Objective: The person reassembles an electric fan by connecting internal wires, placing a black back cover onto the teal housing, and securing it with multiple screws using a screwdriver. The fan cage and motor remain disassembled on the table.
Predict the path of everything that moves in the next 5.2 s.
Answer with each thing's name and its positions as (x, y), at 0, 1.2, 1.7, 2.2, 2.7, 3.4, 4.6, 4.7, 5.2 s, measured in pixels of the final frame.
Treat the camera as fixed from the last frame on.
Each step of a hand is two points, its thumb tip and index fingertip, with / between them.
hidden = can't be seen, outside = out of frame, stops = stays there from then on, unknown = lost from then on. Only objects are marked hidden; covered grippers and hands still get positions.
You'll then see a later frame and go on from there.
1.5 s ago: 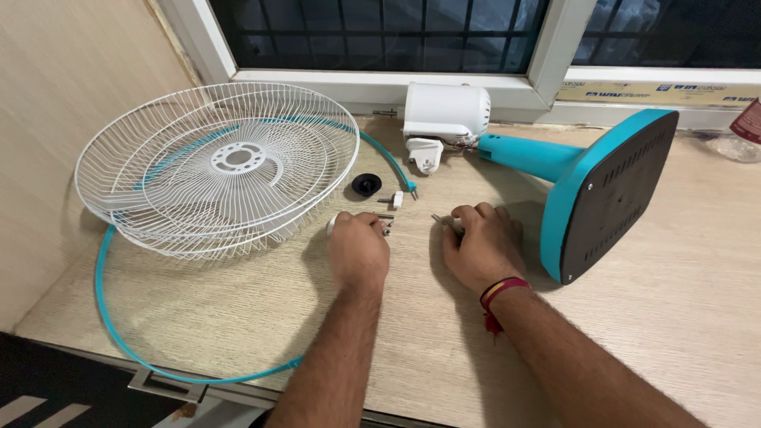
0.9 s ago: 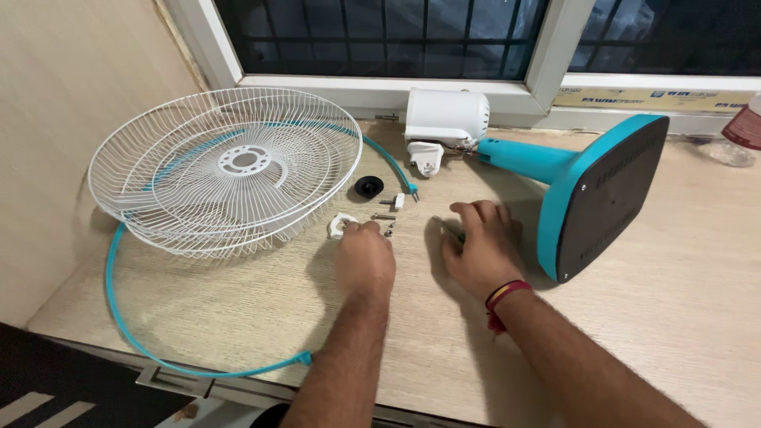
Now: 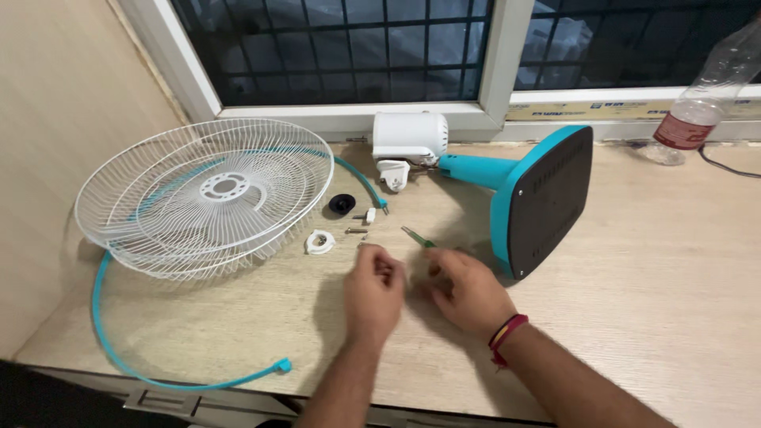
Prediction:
teal fan stand with black base cover: (535, 199) (534, 196) (477, 215) (468, 212) (472, 212) (474, 211) (480, 210) stops
left hand: (399, 266)/(390, 265) (535, 264)/(499, 238) (426, 239)/(415, 226) (437, 244)/(405, 222) (438, 249)/(406, 224) (436, 248)/(407, 223) (438, 247)/(414, 218) (436, 248)/(414, 221) (437, 246)/(420, 225)
right hand: (434, 286)/(425, 256) (589, 265)/(575, 260) (587, 247)/(586, 244) (540, 269)/(536, 267) (539, 264)/(540, 263) (542, 264)/(543, 263) (537, 258)/(548, 255) (538, 257)/(551, 253) (535, 258)/(545, 248)

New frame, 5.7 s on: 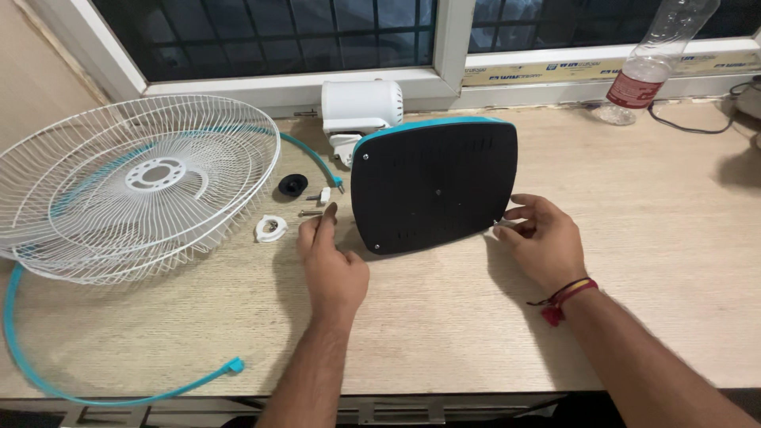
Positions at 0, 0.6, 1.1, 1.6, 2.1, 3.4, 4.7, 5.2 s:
teal fan stand with black base cover: (434, 185) (434, 185) (434, 185) (434, 185) (434, 185) (442, 162) stops
green screwdriver: hidden hidden (329, 198) (409, 239) (483, 230) (513, 207) (515, 260) (505, 251)
small silver screw: (496, 222) (498, 224) (501, 227) (501, 227) (501, 227) (501, 227) (487, 238) (488, 235)
left hand: (345, 254)/(331, 205) (356, 246)/(361, 232) (315, 231)/(320, 234) (373, 250)/(374, 243) (444, 252)/(427, 245) (460, 230)/(433, 208) (464, 230)/(437, 212) (465, 229)/(441, 211)
right hand: (498, 231)/(512, 200) (500, 229)/(516, 195) (508, 222)/(521, 199) (500, 231)/(496, 230) (513, 237)/(508, 241) (515, 225)/(502, 224) (510, 265)/(510, 255) (506, 259)/(516, 266)

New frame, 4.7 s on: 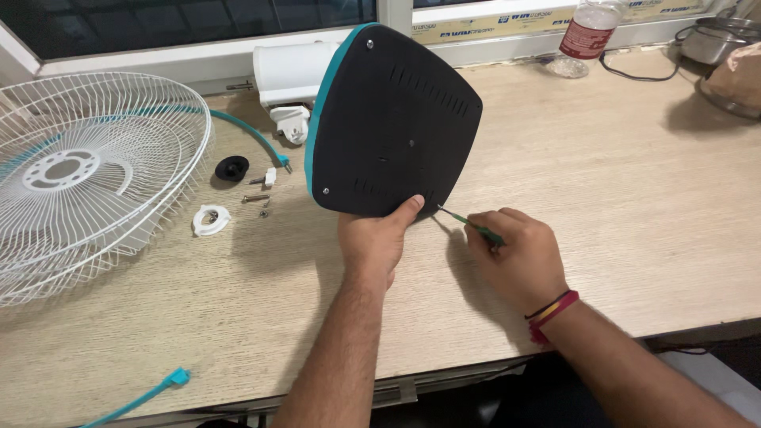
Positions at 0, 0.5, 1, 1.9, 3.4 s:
green screwdriver: (473, 227) (463, 219) (461, 211) (465, 204) (464, 216)
right hand: (469, 232)/(468, 222) (465, 226)/(475, 233) (468, 212)/(478, 224) (477, 206)/(486, 211) (478, 224)/(481, 229)

